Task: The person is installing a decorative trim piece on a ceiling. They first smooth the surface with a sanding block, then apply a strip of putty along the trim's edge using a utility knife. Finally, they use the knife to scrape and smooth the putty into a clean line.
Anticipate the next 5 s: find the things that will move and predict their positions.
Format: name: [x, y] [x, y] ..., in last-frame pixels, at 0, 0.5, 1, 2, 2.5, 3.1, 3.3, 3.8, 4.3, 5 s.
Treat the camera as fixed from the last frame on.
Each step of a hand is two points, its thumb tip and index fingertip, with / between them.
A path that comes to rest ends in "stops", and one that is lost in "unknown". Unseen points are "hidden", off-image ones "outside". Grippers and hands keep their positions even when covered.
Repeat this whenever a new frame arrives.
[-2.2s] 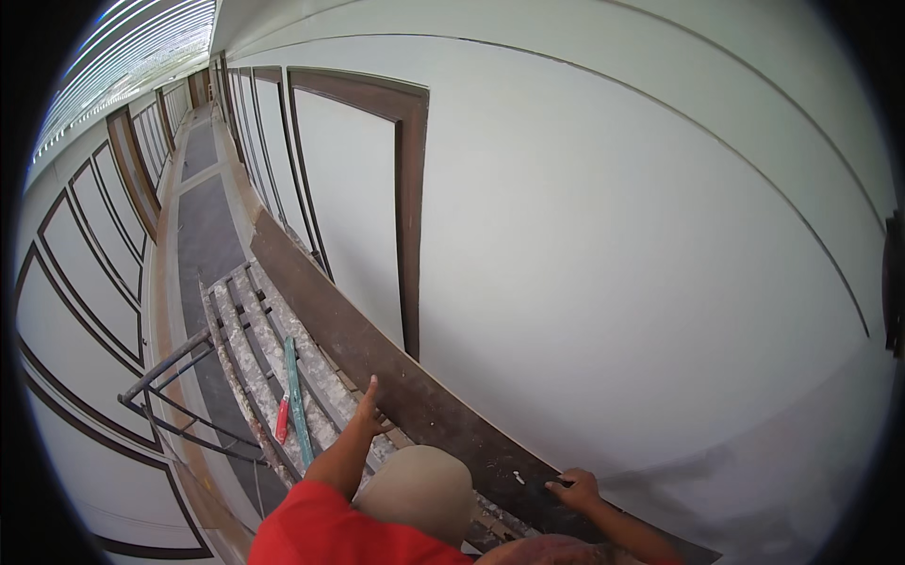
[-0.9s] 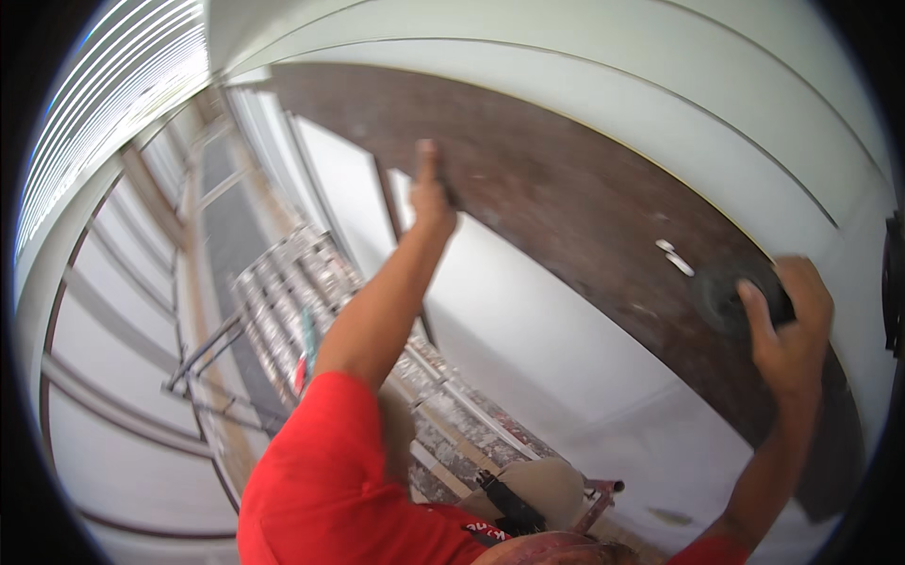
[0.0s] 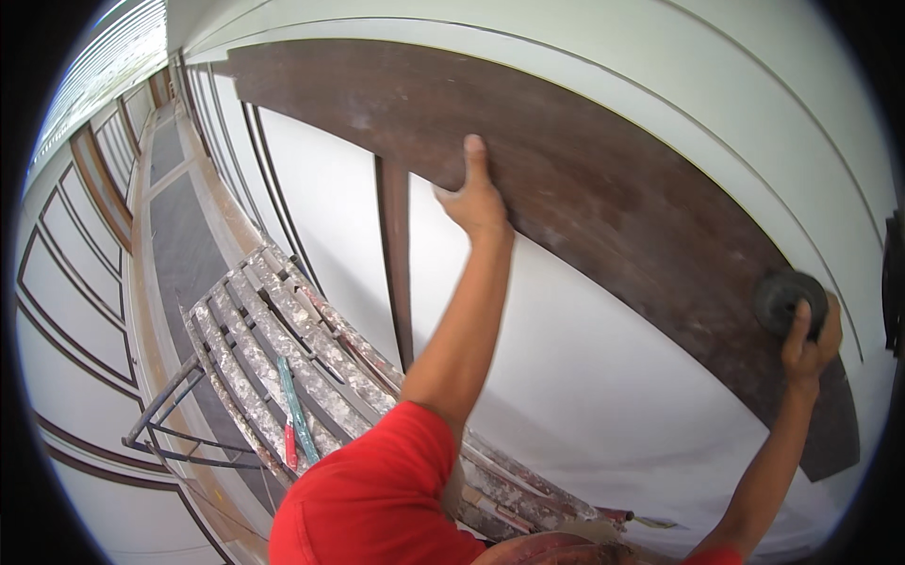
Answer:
long dark brown wooden panel: [573, 177] [563, 170] [586, 179] [583, 156] [584, 164] [577, 165] [573, 163] [589, 162] [608, 162] [565, 149]
black abrasive disc with orange label: [790, 304] [786, 294] [782, 285] [832, 453] [774, 432] [777, 428] [778, 426] [778, 422] [793, 437] [779, 425]
left hand: [473, 139]/[449, 153] [488, 139]/[453, 161] [473, 123]/[413, 158] [505, 115]/[438, 152] [507, 118]/[439, 154] [507, 123]/[439, 152] [503, 121]/[433, 149] unknown

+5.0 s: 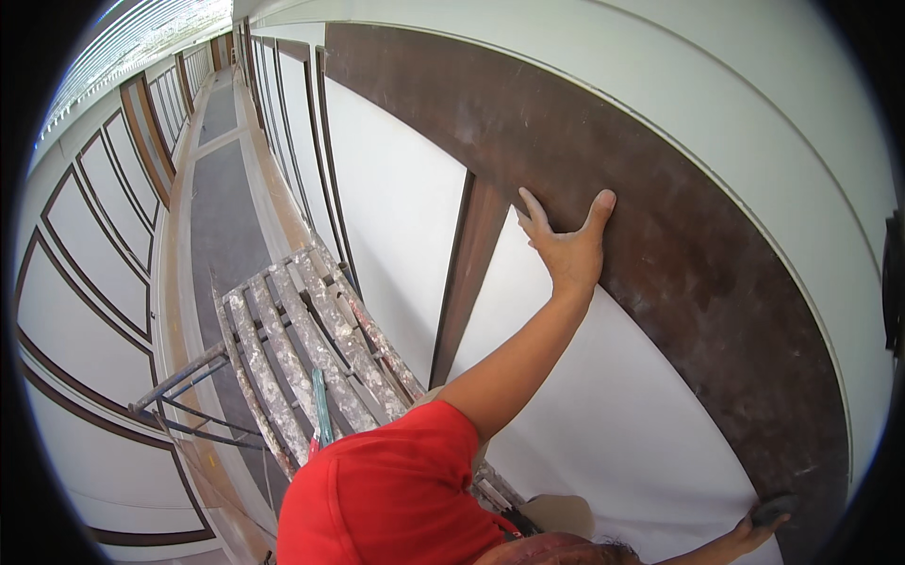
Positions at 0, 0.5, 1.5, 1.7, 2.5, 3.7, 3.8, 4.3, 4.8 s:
long dark brown wooden panel: [651, 226] [650, 229] [663, 255] [701, 291] [728, 306] [698, 274] [665, 252] [641, 245] [642, 253]
black abrasive disc with orange label: [774, 510] [773, 512] [761, 521] [761, 501] [770, 493] [767, 513] [755, 526] [753, 522] [752, 518]
left hand: [612, 194]/[523, 194] [610, 196]/[523, 196] [594, 192]/[515, 187] [573, 174]/[502, 171] [579, 162]/[503, 168] [591, 179]/[537, 162] [606, 193]/[529, 182] [590, 193]/[516, 195] [599, 202]/[514, 193]
right hand: [779, 518]/[787, 512] [798, 520]/[784, 509] [779, 525]/[782, 509] [782, 507]/[783, 493] [791, 498]/[777, 489] [785, 520]/[773, 510] [778, 524]/[769, 515] [783, 502]/[775, 496] [786, 492]/[777, 487]

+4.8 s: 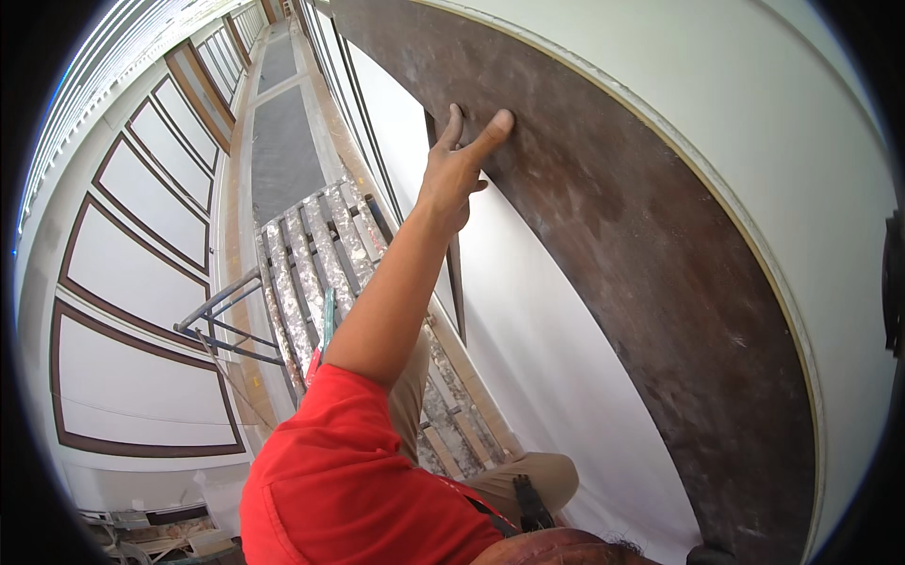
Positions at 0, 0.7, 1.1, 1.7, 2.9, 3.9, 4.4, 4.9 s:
long dark brown wooden panel: [594, 184] [633, 203] [643, 233] [735, 352] [674, 270] [663, 300] [660, 305] [654, 304]
left hand: [508, 118]/[455, 122] [534, 130]/[472, 156] [501, 107]/[502, 134] [505, 94]/[525, 114] [499, 93]/[511, 114] [493, 100]/[498, 119] stops
right hand: [754, 543]/[752, 529] outside/[739, 559] outside/[731, 555] [742, 561]/[727, 549] unknown

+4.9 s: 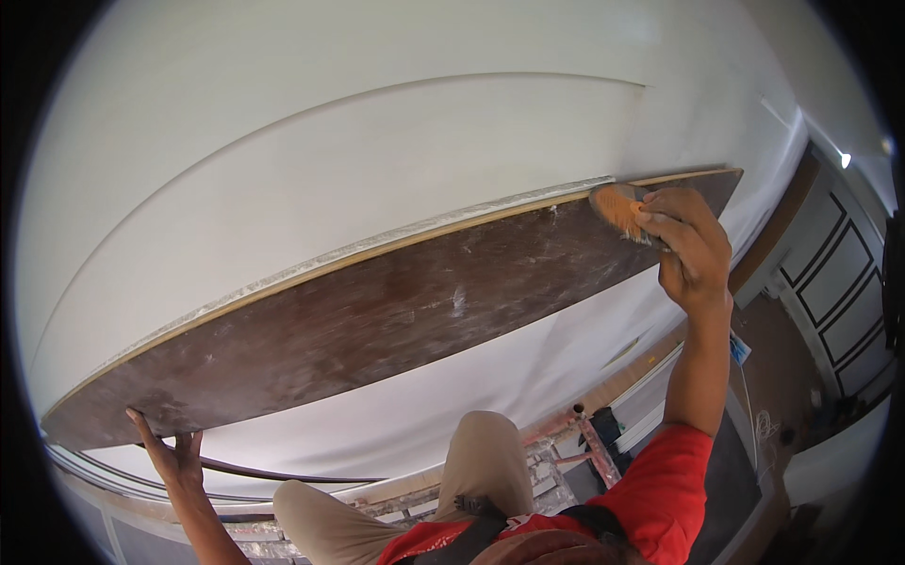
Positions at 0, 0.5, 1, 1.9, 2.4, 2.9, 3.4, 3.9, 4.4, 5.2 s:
long dark brown wooden panel: [311, 335] [290, 350] [283, 352] [207, 365] [175, 372] [154, 382] [143, 390] [147, 333] [169, 390] [155, 386]
black abrasive disc with orange label: [629, 212] [480, 269] [523, 248] [186, 366] [99, 399] [71, 408] [59, 412] hidden [76, 413] [60, 418]
left hand: [128, 409]/[149, 404] [130, 409]/[153, 407] [131, 407]/[155, 408] [141, 403]/[176, 407] [142, 397]/[173, 426] [149, 390]/[179, 427] [169, 382]/[193, 415] [191, 386]/[207, 367] [161, 390]/[181, 430] [193, 374]/[207, 398]
right hand: [651, 231]/[645, 216] [503, 298]/[488, 283] [545, 276]/[539, 254] [216, 371]/[175, 374] [118, 393]/[97, 400] [82, 397]/[75, 406] [64, 405]/[61, 407] [60, 418]/[58, 415] [92, 411]/[78, 414] [68, 413]/[63, 412]

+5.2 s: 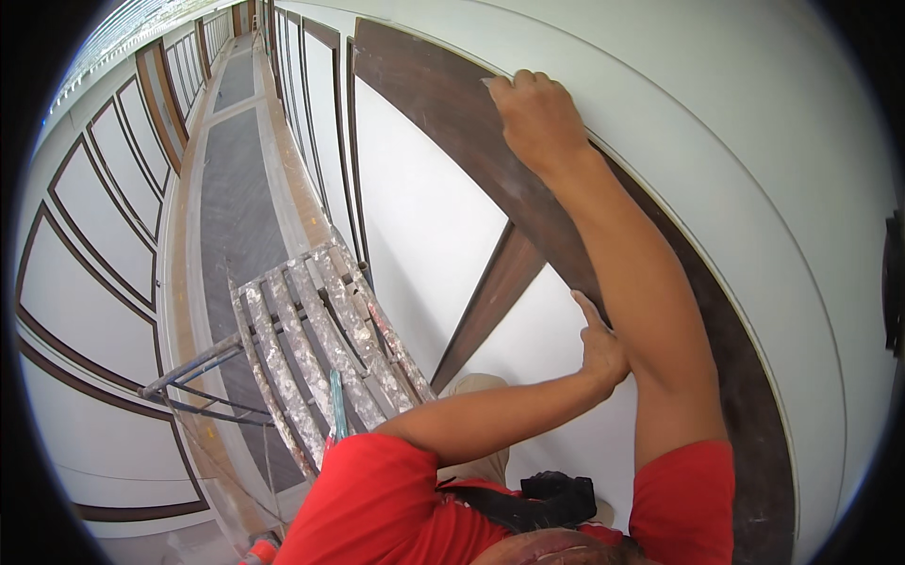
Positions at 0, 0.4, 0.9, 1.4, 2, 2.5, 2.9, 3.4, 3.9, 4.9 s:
long dark brown wooden panel: [573, 233] [617, 202] [640, 294] [653, 331] [673, 382] [655, 364] [652, 365] [649, 369] [648, 381] [667, 386]
black abrasive disc with orange label: [488, 83] [437, 59] [641, 213] [767, 432] [785, 519] [782, 491] [778, 485] [779, 497] [786, 534] hidden
left hand: [639, 310]/[580, 298] [629, 340]/[630, 333] [633, 301]/[557, 281] [628, 275]/[608, 282] [637, 279]/[598, 265] [632, 277]/[589, 265] [631, 275]/[580, 269] [620, 272]/[576, 258] [620, 269]/[575, 256] [627, 268]/[580, 251]
right hand: [510, 104]/[502, 91] [456, 77]/[454, 71] [649, 254]/[659, 240] [748, 452]/[766, 444] [767, 536]/[783, 529] [765, 506]/[781, 502] [764, 501]/[780, 496] [759, 520]/[776, 510] [771, 550]/[785, 544] unknown

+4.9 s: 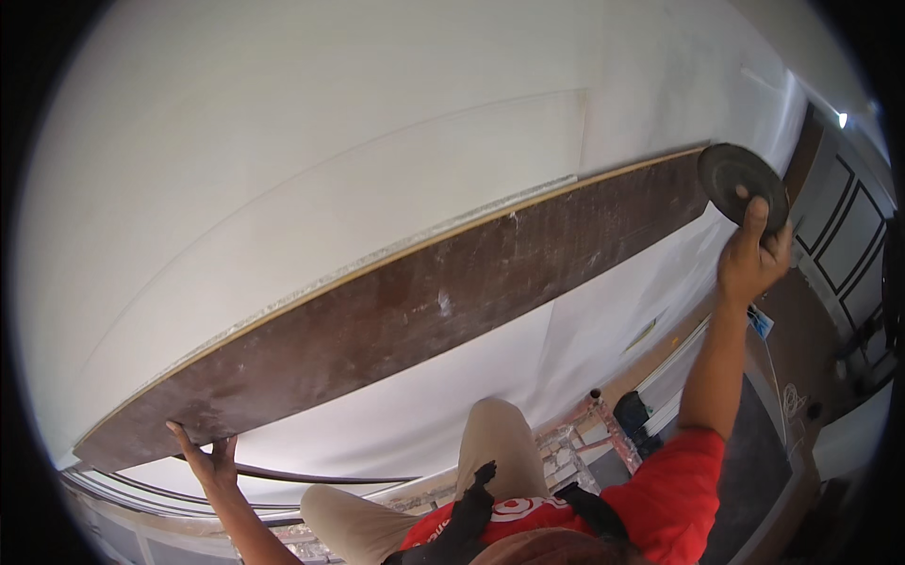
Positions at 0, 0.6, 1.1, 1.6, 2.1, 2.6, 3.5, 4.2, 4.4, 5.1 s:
long dark brown wooden panel: [332, 342] [321, 340] [322, 441] [323, 494] [330, 515] [332, 522] [346, 537] stops
black abrasive disc with orange label: [742, 186] [646, 157] [679, 230] [589, 338] [546, 388] [550, 385] [545, 401] [537, 409] stops
left hand: [166, 422]/[185, 417] [169, 421]/[188, 415] [200, 486]/[222, 474] [257, 517]/[269, 502] [279, 538]/[305, 540] [306, 539]/[337, 559] [340, 564]/outside outside outside outside
right hand: [763, 196]/[752, 188] [677, 151]/[664, 157] [706, 223]/[686, 205] [606, 327]/[601, 327] [554, 374]/[557, 378] [551, 368]/[561, 373] [599, 390]/[614, 397] [568, 385]/[587, 388] [563, 386]/[583, 389] [529, 401]/[549, 404]

